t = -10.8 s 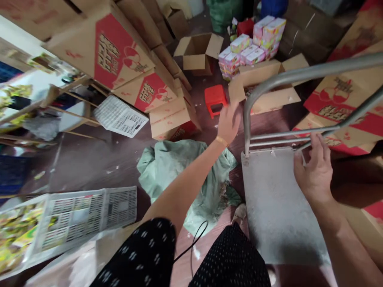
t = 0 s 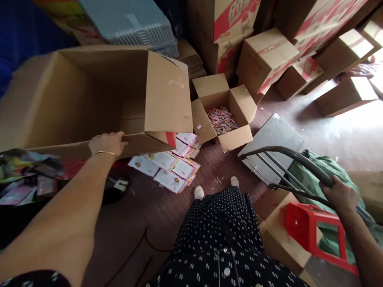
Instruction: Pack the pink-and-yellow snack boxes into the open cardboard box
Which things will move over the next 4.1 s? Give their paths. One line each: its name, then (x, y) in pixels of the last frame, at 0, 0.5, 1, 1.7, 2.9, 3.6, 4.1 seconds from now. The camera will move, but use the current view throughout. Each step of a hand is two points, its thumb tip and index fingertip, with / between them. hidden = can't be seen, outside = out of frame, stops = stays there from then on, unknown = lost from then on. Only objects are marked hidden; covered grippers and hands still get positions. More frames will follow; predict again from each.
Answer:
grey metal platform trolley: (272, 150) (258, 166) (238, 198) outside outside outside outside
large open empty cardboard box: (102, 102) (109, 101) (99, 102) (110, 106) stops
left hand: (127, 139)/(121, 137) (130, 145)/(122, 131) (159, 185)/(167, 170) outside outside outside outside
right hand: (320, 180)/(325, 183) (287, 212)/(291, 218) (251, 258)/(257, 256) outside outside outside outside

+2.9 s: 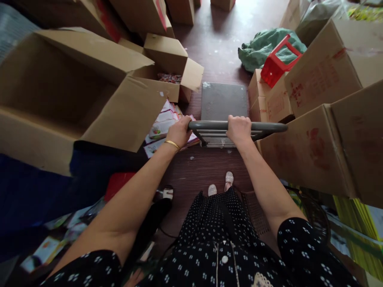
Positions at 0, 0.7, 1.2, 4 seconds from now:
grey metal platform trolley: (224, 110) (204, 135) (216, 163) (277, 262)
brown lattice plastic chair: (263, 214) (263, 214) (263, 214) (286, 219)
left hand: (188, 130)/(192, 124) (182, 151)/(187, 142) (186, 182)/(190, 172) outside
right hand: (233, 125)/(231, 124) (229, 154)/(232, 149) (235, 183)/(236, 178) (327, 247)/(330, 247)

